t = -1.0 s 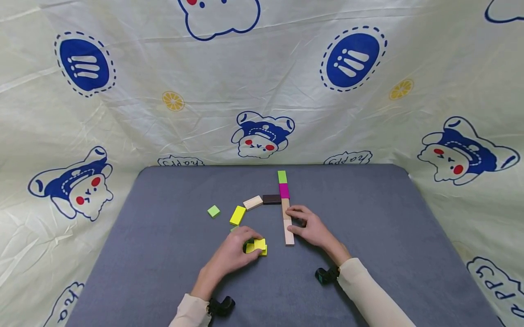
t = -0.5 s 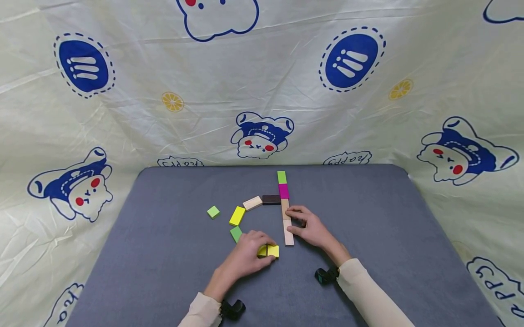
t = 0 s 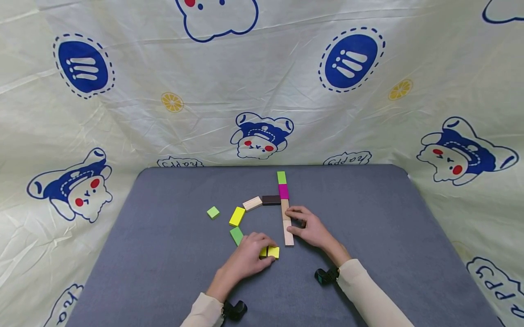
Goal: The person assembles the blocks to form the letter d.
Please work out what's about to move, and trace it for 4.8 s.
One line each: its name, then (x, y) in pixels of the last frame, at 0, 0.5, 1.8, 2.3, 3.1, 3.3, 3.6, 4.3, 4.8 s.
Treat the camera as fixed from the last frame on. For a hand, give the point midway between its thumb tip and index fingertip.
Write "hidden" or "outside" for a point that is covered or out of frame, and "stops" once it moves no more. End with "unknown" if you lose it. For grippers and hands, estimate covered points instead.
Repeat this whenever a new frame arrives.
small light green square block: (213, 213) (213, 213) (213, 213) (213, 213) (213, 212) (213, 212) (215, 213) (227, 214) (241, 218)
left hand: (286, 250) (286, 249) (234, 209) (223, 206) (224, 210) (224, 211) (226, 213) (237, 214) (250, 219)

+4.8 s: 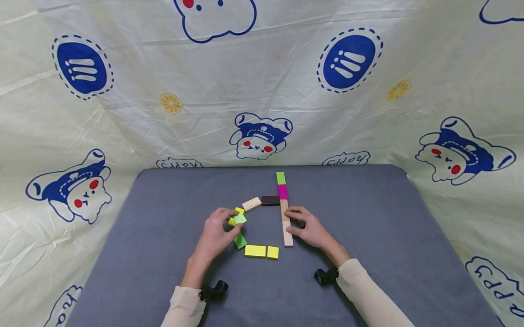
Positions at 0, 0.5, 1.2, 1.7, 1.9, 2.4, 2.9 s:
small light green square block: (240, 219) (257, 232) (280, 250) (285, 253) stops
left hand: (249, 219) (267, 232) (290, 249) (295, 251) (295, 252) (295, 252) (279, 241)

